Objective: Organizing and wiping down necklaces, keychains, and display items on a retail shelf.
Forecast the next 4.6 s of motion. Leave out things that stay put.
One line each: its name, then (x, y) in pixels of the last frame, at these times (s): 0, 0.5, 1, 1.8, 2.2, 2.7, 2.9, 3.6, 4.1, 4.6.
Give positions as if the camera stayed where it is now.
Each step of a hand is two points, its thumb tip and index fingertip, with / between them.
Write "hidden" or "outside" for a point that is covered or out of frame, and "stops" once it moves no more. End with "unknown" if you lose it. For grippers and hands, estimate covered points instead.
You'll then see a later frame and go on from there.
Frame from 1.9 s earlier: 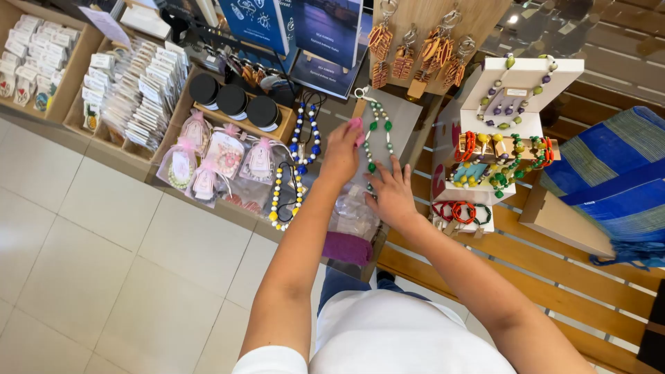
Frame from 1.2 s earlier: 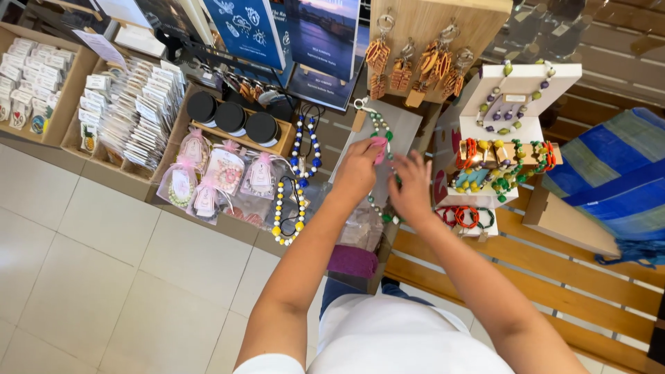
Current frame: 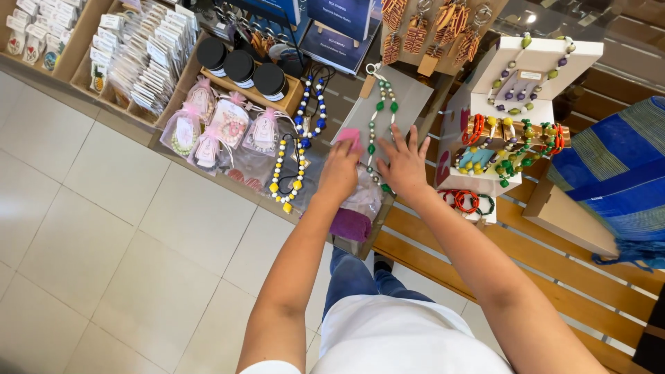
pink cloth: (349, 138) (362, 120) (394, 89) (417, 82) (412, 70) (411, 69) (430, 85) (406, 120) (387, 160) (375, 164)
left hand: (354, 163)/(360, 152) (353, 138)/(366, 121) (381, 92)/(397, 78) (408, 104)/(420, 84) (412, 86)/(416, 71) (409, 79)/(415, 64) (424, 100)/(431, 87) (389, 131)/(405, 113) (381, 175)/(391, 161) (363, 174)/(379, 159)
right hand: (379, 163)/(380, 141) (376, 163)/(379, 142) (377, 155)/(384, 136) (392, 139)/(409, 119) (396, 134)/(411, 110) (404, 140)/(416, 117) (405, 145)/(418, 122) (403, 163)/(407, 144) (398, 194)/(402, 176) (397, 186)/(394, 175)

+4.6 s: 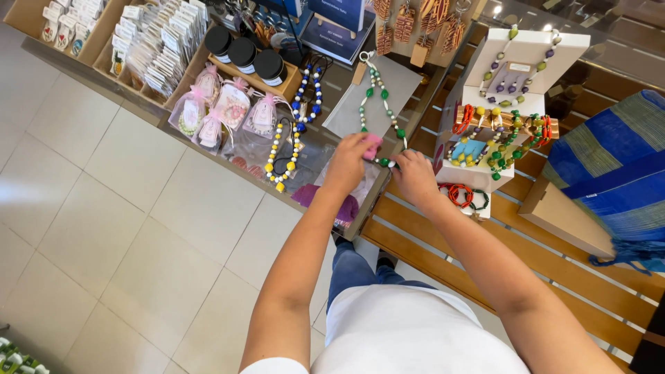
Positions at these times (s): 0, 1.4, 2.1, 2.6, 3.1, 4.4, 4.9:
pink cloth: (371, 145) (355, 169) (307, 141) (326, 157) (332, 153) (316, 145) (316, 145)
dark purple cloth: (326, 203) (326, 203) (324, 199) (325, 200) (338, 190) (329, 171) (329, 185)
left hand: (359, 155)/(375, 140) (351, 148)/(345, 148) (310, 143)/(302, 133) (317, 171)/(324, 167) (308, 165)/(320, 154) (320, 201)/(317, 169) (312, 216)/(320, 188)
right hand: (393, 170)/(391, 159) (393, 140)/(399, 121) (334, 198)/(336, 187) (332, 208)/(323, 193) (337, 207)/(339, 186) (342, 200)/(350, 186) (355, 195)/(356, 185)

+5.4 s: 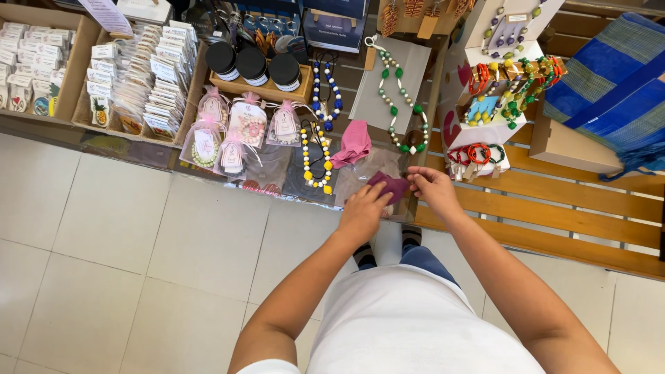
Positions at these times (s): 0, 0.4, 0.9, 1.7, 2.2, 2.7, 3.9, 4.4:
dark purple cloth: (389, 187) (388, 164) (377, 183) stops
orange woven keychain with tag: (431, 14) (431, 14) (431, 14) hidden hidden hidden (426, 23) (421, 50)
orange woven keychain: hidden hidden hidden hidden hidden hidden (441, 7) (434, 37)
left hand: (380, 212)/(389, 192) (397, 178)/(393, 167) (434, 48)/(436, 46) (452, 5)/outside outside outside (441, 8)/(438, 2) (428, 42)/(427, 34)
right hand: (415, 176)/(408, 170) (412, 161)/(406, 155) (456, 41)/(449, 44) (450, 2)/outside (445, 4)/(440, 4) (445, 8)/(443, 4) outside/(452, 9) (442, 26)/(437, 28)

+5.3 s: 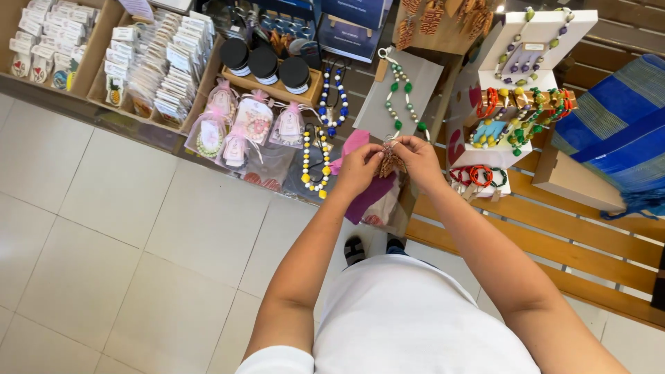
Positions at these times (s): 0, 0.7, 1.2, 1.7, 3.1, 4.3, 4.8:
pink cloth: (351, 146) (351, 146) (359, 143) (356, 138) (364, 145) (412, 138) (468, 146)
orange woven keychain with tag: (390, 161) (380, 134) (380, 138) (378, 138) (393, 134) (431, 149) (491, 154)
orange woven keychain: (388, 163) (379, 134) (376, 138) (374, 137) (384, 131) stops
left hand: (381, 154)/(382, 149) (374, 130)/(375, 120) (362, 151)/(356, 149) (366, 145)/(363, 144) (362, 148)/(363, 125) (421, 143)/(418, 114) (503, 165)/(505, 141)
right hand: (394, 142)/(390, 143) (386, 110)/(386, 112) (382, 107)/(385, 112) (388, 115)/(387, 111) (393, 142)/(399, 133) (455, 130)/(433, 126) (498, 134)/(479, 131)

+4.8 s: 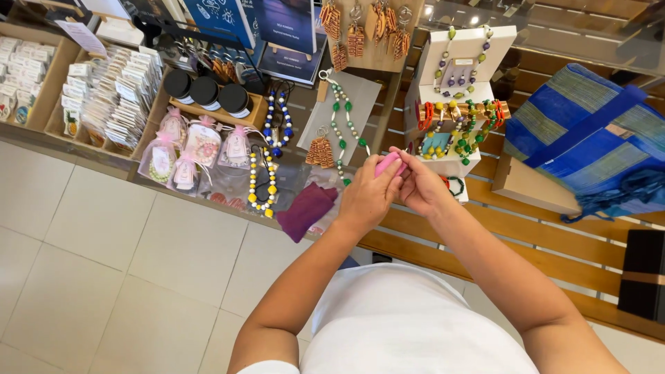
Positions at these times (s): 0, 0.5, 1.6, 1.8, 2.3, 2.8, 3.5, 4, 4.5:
pink cloth: (388, 164) (392, 166) (377, 190) (383, 193) (396, 168) (399, 189) (420, 178) (400, 172) (359, 157)
orange woven keychain with tag: (402, 172) (402, 168) (414, 188) (420, 192) (412, 194) (431, 174) (430, 162) (409, 170) (395, 148)
left hand: (398, 184)/(398, 162) (387, 180)/(393, 155) (377, 192)/(383, 176) (382, 194)/(388, 178) (393, 183)/(401, 160) (395, 201)/(401, 180) (416, 197)/(426, 175) (399, 185)/(405, 166) (367, 139)/(356, 153)
right hand: (405, 153)/(391, 151) (418, 149)/(405, 145) (421, 162)/(411, 162) (424, 158)/(413, 165) (416, 167)/(403, 167) (442, 150)/(425, 154) (452, 129)/(441, 119) (417, 138)/(397, 131) (394, 115)/(385, 109)

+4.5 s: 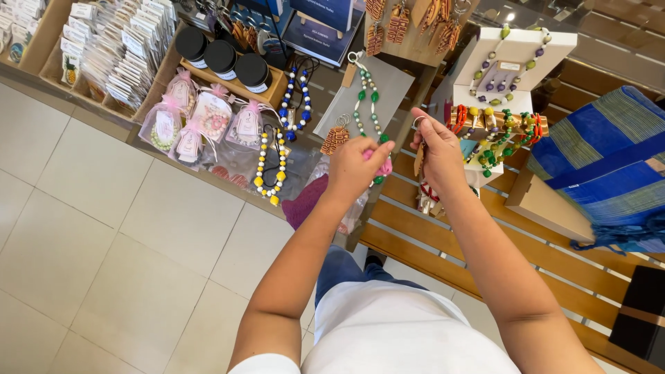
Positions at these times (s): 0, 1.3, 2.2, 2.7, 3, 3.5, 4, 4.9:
pink cloth: (380, 163) (388, 67) (406, 55) (409, 52) (400, 57) (338, 126) (274, 187) (269, 148)
orange woven keychain with tag: (420, 158) (415, 86) (425, 69) (419, 60) (413, 52) stops
orange woven keychain: (335, 139) (335, 139) hidden hidden hidden hidden (319, 137) (315, 140)
left hand: (392, 146)/(377, 158) (397, 47)/(399, 48) (412, 33)/(412, 31) (409, 27)/(408, 29) (401, 31)/(399, 29) (321, 93)/(339, 96) (270, 176)/(277, 172) (273, 141)/(276, 137)
right hand: (425, 121)/(415, 113) (421, 51)/(414, 45) (430, 43)/(424, 37) (424, 46)/(420, 39) (424, 60)/(420, 50) (387, 115)/(379, 109) (330, 145)/(335, 136) (319, 137)/(331, 141)

